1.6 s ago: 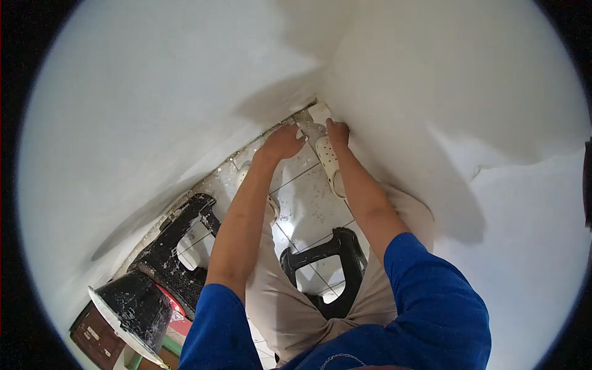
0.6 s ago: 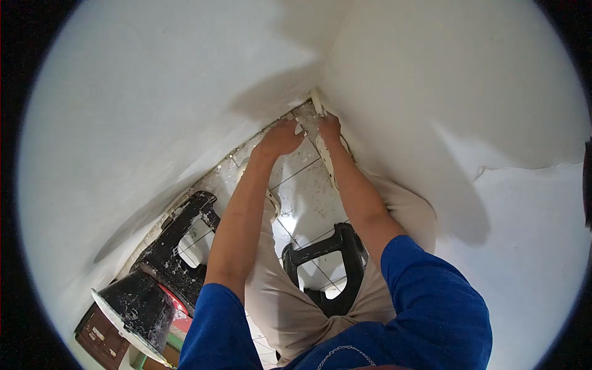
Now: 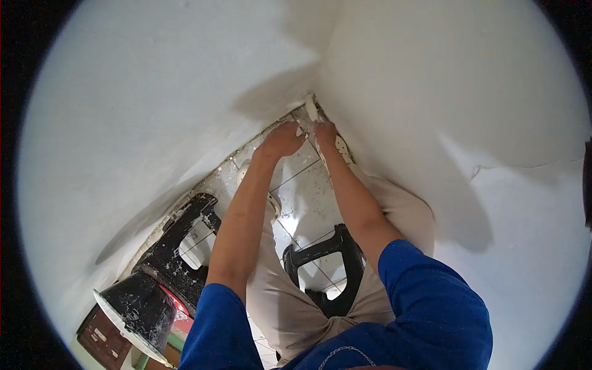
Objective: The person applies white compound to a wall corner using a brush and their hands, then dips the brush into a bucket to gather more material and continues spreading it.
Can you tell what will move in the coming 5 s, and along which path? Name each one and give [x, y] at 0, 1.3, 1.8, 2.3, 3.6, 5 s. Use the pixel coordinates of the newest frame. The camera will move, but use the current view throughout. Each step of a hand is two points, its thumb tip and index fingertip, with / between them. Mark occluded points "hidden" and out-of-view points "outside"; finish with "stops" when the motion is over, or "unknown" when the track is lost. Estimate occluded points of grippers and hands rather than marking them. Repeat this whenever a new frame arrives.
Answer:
white paint-covered brush: [313, 112] [316, 109] [313, 99] [317, 96] [322, 107] [309, 105]
right hand: [314, 121]/[317, 124] [319, 116]/[318, 120] [322, 108]/[322, 113] [323, 111]/[322, 114] [327, 116]/[332, 117] [318, 110]/[319, 117]

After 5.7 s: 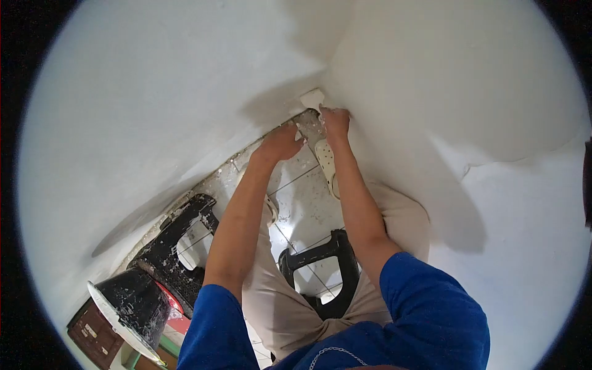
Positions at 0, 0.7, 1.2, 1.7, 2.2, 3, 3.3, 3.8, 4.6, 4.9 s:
white paint-covered brush: [314, 101] [315, 107] [318, 99] [319, 108] [311, 110] [322, 95] [319, 107] [332, 84] [341, 80] [322, 118]
left hand: [305, 141]/[294, 131] [302, 141]/[296, 131] [304, 142]/[294, 129] [302, 142]/[291, 133] [292, 139]/[282, 130] [294, 141]/[283, 133] [291, 137]/[281, 130] [295, 142]/[285, 134] [293, 142]/[283, 134] [293, 139]/[284, 128]
right hand: [321, 108]/[322, 115] [324, 117]/[322, 124] [328, 106]/[326, 121] [327, 121]/[328, 131] [320, 124]/[315, 128] [332, 112]/[323, 118] [323, 118]/[322, 126] [338, 103]/[335, 117] [337, 114]/[348, 100] [323, 131]/[330, 122]

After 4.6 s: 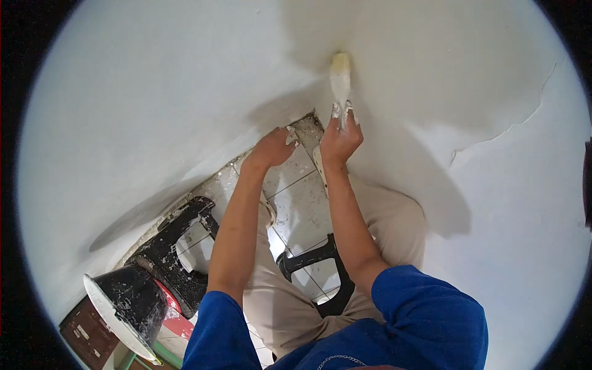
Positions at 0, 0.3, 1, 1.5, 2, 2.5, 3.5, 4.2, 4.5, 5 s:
white paint-covered brush: [341, 85] [321, 123] [330, 155] [96, 320] [127, 327] [135, 316] [113, 339] [114, 331] [114, 326] [103, 321]
left hand: [295, 143]/[286, 135] [296, 139]/[287, 130] [222, 340]/[212, 326] [142, 363]/[133, 365] [144, 365]/[136, 369] [144, 363]/[135, 365] stops
right hand: [337, 116]/[347, 103] [322, 134]/[328, 127] [338, 175]/[336, 186] [131, 343]/[141, 333] [117, 325]/[113, 319] [125, 314]/[121, 309] [121, 344]/[119, 333] [119, 335]/[126, 325] [124, 331]/[132, 326] [117, 328]/[124, 324]

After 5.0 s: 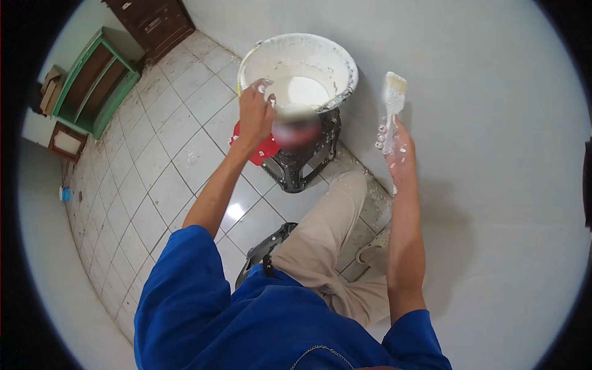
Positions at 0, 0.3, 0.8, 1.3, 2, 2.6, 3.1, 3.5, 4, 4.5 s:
white paint-covered brush: [395, 101] [448, 185] [419, 225] [403, 222] [398, 217] [399, 215] [397, 217] [407, 215] [400, 217] [401, 213]
left hand: [270, 98]/[269, 82] [321, 120]/[327, 106] [417, 215]/[418, 211] [400, 224]/[398, 218] [407, 229]/[405, 223] [405, 225]/[404, 219] [406, 222]/[404, 216] [409, 223]/[408, 217] [406, 220]/[404, 214] [406, 220]/[404, 214]
right hand: [396, 117]/[385, 120] [444, 197]/[436, 194] [417, 230]/[407, 229] [398, 227]/[395, 229] [394, 220]/[390, 224] [394, 219]/[391, 221] [392, 221]/[390, 225] [401, 219]/[398, 220] [395, 222]/[392, 224] [397, 218]/[394, 219]

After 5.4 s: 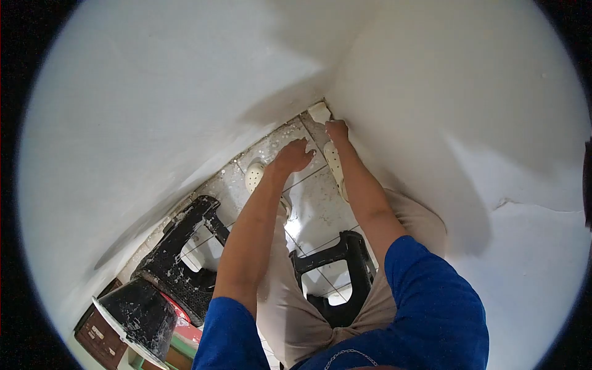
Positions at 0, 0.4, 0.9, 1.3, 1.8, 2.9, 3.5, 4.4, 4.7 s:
white paint-covered brush: [321, 115] [322, 108] [324, 117] [320, 117] [317, 116] [317, 125] [310, 122] [338, 126] [380, 188]
left hand: [313, 152]/[305, 145] [315, 153]/[307, 145] [312, 152]/[304, 145] [312, 154]/[304, 147] [312, 154]/[303, 145] [294, 164]/[286, 153] [295, 156]/[285, 148] [330, 212]/[321, 193] [332, 339]/[333, 313]
right hand: [325, 127]/[327, 129] [325, 119]/[327, 123] [325, 128]/[333, 129] [325, 126]/[328, 130] [322, 125]/[326, 131] [325, 135]/[326, 142] [314, 135]/[318, 138] [353, 143]/[345, 154] [394, 210]/[381, 211]

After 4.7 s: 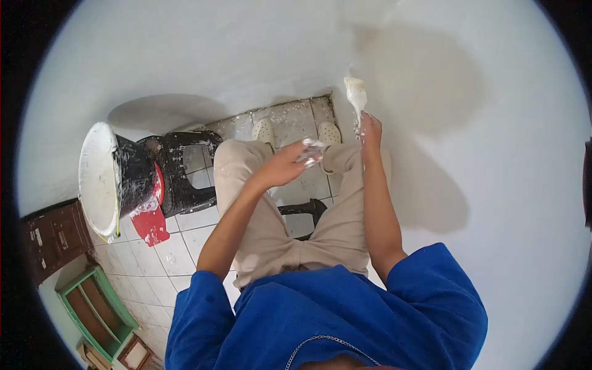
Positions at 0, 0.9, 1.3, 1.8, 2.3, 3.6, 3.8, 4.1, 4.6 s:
white paint-covered brush: [357, 98] [345, 74] [80, 156] [114, 186] [114, 185] [100, 172] [98, 168] [98, 170] [102, 164]
left hand: [316, 160]/[319, 148] [91, 218]/[86, 210] [99, 209]/[94, 207] [98, 213]/[95, 215] [101, 212]/[96, 213] [103, 210]/[100, 214] [104, 209]/[101, 213] stops
right hand: [363, 111]/[356, 116] [356, 93]/[342, 96] [87, 154]/[94, 139] [104, 175]/[104, 169] [104, 172]/[103, 167] [116, 171]/[111, 158] [116, 172]/[110, 159] [112, 173]/[108, 160] [116, 166]/[112, 156]

